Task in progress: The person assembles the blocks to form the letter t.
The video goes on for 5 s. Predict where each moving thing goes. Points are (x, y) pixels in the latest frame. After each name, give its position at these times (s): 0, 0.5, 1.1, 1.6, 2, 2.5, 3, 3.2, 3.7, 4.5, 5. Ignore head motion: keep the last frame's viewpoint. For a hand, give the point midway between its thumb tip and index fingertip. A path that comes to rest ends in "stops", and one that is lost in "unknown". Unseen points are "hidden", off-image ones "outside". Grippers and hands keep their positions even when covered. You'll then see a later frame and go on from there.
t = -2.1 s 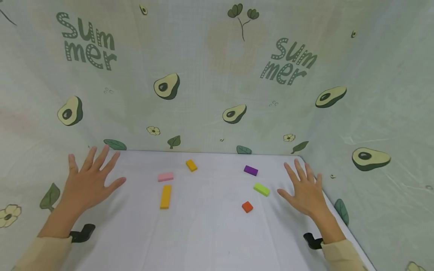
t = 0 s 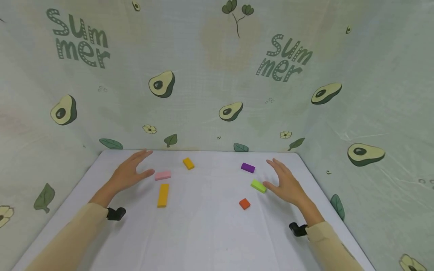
pink block: (163, 175) (163, 175) (163, 175) (163, 175) (163, 175) (163, 175) (163, 175) (163, 175) (162, 175) (164, 174) (172, 173)
left hand: (151, 163) (157, 169) (162, 176) (163, 177) (163, 178) (163, 177) (163, 177) (164, 177) (164, 177) (164, 176) (173, 174)
right hand: (269, 174) (264, 177) (262, 179) (262, 181) (262, 182) (260, 185) stops

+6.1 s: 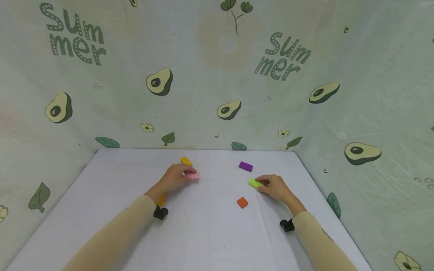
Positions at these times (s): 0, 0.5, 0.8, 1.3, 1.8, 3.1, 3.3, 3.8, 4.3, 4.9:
pink block: (192, 176) (198, 179) stops
lime green block: (256, 184) (256, 184) (256, 184) (256, 184) (256, 184) (257, 183) (256, 182) (253, 181) (245, 179) (234, 177)
left hand: (194, 177) (200, 180) (201, 181) stops
right hand: (258, 186) (259, 186) (259, 186) (259, 186) (259, 186) (258, 185) (257, 184) (254, 182) (246, 181) (234, 180)

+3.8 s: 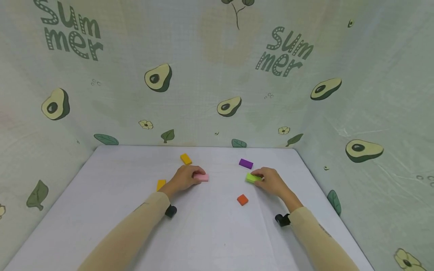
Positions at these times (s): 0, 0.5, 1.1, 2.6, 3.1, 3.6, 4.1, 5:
lime green block: (254, 178) (245, 176) (234, 175) (216, 177) stops
right hand: (255, 180) (246, 178) (234, 177) (215, 178) stops

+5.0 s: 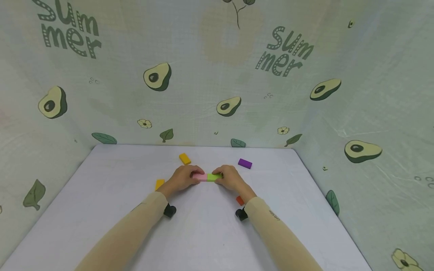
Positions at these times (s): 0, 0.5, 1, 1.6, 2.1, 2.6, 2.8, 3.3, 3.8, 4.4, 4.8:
short yellow block: (184, 159) (184, 159) (184, 159) (184, 159) (184, 159) (184, 159) (184, 159) (186, 159) (186, 159) (195, 160) (203, 161)
left hand: (202, 179) (202, 179) (202, 179) (200, 170) (187, 159) (185, 160) (186, 160) (186, 162) (187, 162) (196, 162) (203, 164)

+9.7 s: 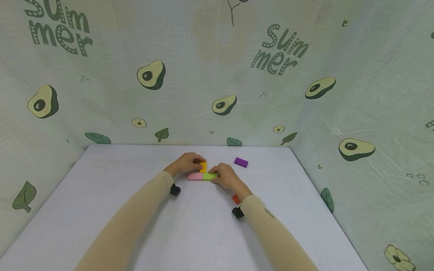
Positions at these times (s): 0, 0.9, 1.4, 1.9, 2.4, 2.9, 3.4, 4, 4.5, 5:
left hand: (204, 166) (204, 166) (204, 165) (203, 162) (198, 161) (186, 170) (166, 183) (154, 197) stops

